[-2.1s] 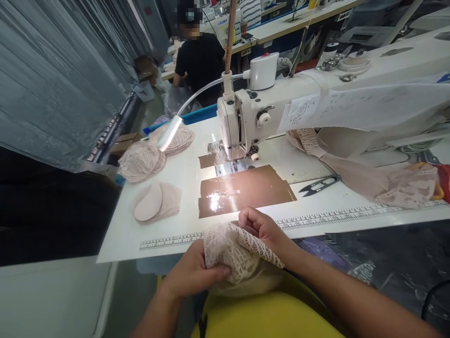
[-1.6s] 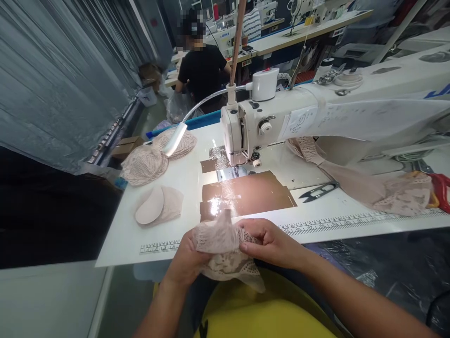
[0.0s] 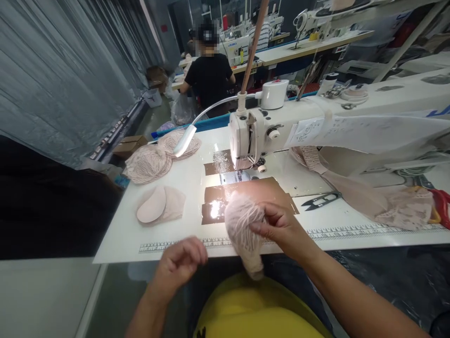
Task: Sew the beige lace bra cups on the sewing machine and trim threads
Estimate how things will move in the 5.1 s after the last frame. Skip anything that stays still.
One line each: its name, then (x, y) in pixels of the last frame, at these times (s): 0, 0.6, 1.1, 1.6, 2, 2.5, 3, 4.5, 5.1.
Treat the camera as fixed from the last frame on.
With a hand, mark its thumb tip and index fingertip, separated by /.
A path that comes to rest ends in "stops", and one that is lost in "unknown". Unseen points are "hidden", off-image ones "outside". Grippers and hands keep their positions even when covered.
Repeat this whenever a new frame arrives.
beige lace bra cup: (244, 230) (235, 254) (232, 252) (237, 254) (245, 250) (190, 202) (222, 190) (218, 176) (241, 217)
left hand: (204, 263)/(205, 263) (234, 261)/(231, 255) (233, 238)/(234, 242) (237, 244)/(237, 240) (241, 233)/(241, 240) (184, 186)/(182, 188) (251, 200)/(249, 208) (229, 182)/(233, 173) (237, 203)/(241, 196)
right hand: (249, 225)/(248, 223) (233, 239)/(241, 246) (234, 233)/(243, 241) (241, 236)/(245, 240) (247, 230)/(251, 233) (270, 200)/(265, 198) unknown

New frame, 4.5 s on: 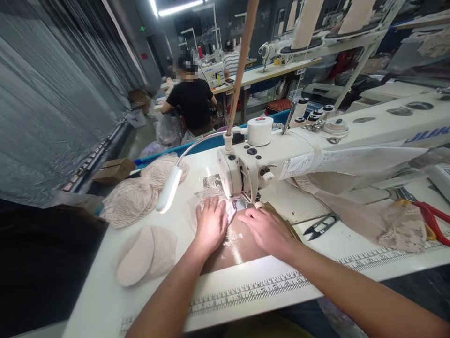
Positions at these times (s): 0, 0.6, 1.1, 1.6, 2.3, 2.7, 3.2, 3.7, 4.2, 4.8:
beige lace bra cup: (211, 210) (242, 262) (241, 259) (227, 247) (222, 231) (221, 233) (220, 231) (220, 229) (221, 235) (217, 219)
left hand: (223, 215)/(226, 204) (236, 246)/(238, 235) (237, 234)/(238, 217) (223, 228)/(236, 214) (235, 239)/(234, 246) (232, 237)/(233, 243) (242, 247)/(248, 241) (238, 244)/(249, 239) (229, 235)/(239, 222) (224, 217)/(233, 207)
right hand: (253, 222)/(240, 222) (256, 223)/(242, 223) (254, 223)/(242, 224) (250, 224)/(241, 225) (263, 240)/(247, 239) (267, 247)/(250, 247) (265, 247)/(249, 246) (266, 241)/(249, 240) (261, 238)/(251, 241) (253, 225)/(244, 228)

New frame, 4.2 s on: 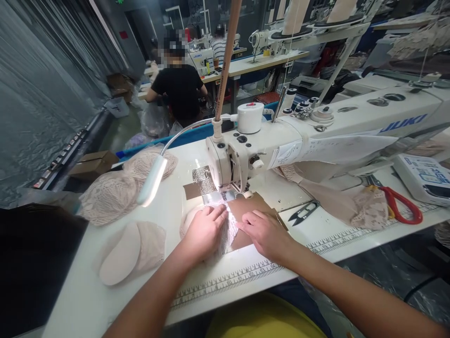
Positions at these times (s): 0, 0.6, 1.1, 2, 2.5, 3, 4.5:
beige lace bra cup: (211, 225) (206, 210) (199, 201) (204, 210) (215, 227) (213, 225) (208, 210)
left hand: (218, 225)/(228, 212) (214, 208)/(223, 198) (218, 211)/(226, 204) (212, 206)/(213, 202) (222, 216)/(227, 209) (220, 216)/(227, 204) (219, 215)/(227, 205)
right hand: (249, 226)/(240, 230) (241, 214)/(233, 218) (241, 212)/(227, 208) (239, 205)/(228, 206) (240, 204)/(231, 206) (238, 208)/(228, 206) (237, 210)/(228, 208)

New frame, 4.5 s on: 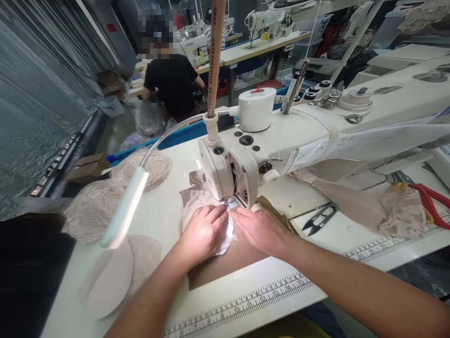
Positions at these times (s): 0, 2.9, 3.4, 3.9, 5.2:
beige lace bra cup: (207, 221) hidden hidden (216, 216) (205, 219)

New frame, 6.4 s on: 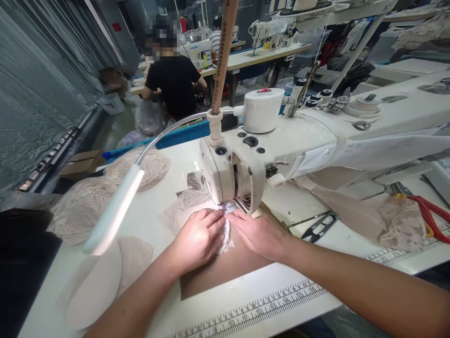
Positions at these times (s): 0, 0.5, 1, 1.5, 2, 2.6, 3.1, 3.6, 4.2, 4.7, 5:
beige lace bra cup: (200, 214) (195, 215) (194, 214) (188, 214) (188, 211) (187, 210) (187, 210) (185, 209) (177, 211) (168, 209) (193, 225)
beige lace bra garment bundle: (371, 213) (371, 213) (371, 213) (371, 213) (371, 213) (371, 213) (371, 213) (371, 213) (371, 213) (371, 213) (353, 201)
left hand: (224, 234)/(229, 220) (223, 233)/(228, 221) (223, 243)/(225, 222) (223, 238)/(228, 233) (222, 239)/(228, 229) (222, 238)/(229, 230) (222, 238)/(228, 228) (223, 237)/(229, 224) (213, 218)/(216, 214) (208, 218)/(210, 209) (292, 269)/(307, 242)
right hand: (240, 223)/(227, 217) (241, 226)/(227, 222) (240, 221)/(229, 218) (240, 224)/(229, 224) (241, 222)/(227, 219) (241, 229)/(231, 230) (241, 229)/(231, 230) (240, 227)/(230, 227) (239, 224)/(229, 222) (285, 252)/(279, 243) (407, 233)/(415, 196)

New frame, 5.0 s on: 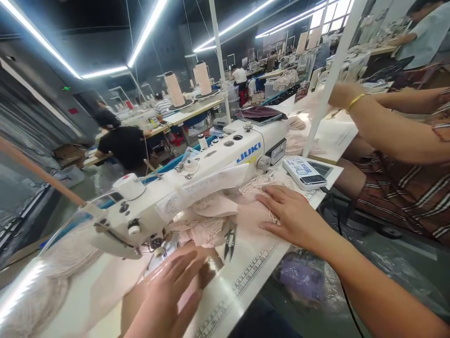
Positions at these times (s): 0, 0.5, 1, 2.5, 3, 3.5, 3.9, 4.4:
beige foam bra cup with mesh: outside outside outside outside outside outside outside (169, 329)
beige lace bra garment bundle: (236, 211) (244, 205) (237, 209) (197, 246) stops
left hand: (195, 289)/(202, 259) (199, 218)/(209, 199) (202, 215)/(204, 196) (146, 272)/(147, 252) (143, 269)/(141, 251) outside outside (156, 300)/(165, 269)
right hand: (261, 223)/(255, 198) (264, 220)/(254, 199) (250, 218)/(246, 198) (201, 280)/(194, 273) (201, 283)/(195, 273) (205, 287)/(197, 272) (198, 279)/(192, 271) (181, 305)/(180, 295)

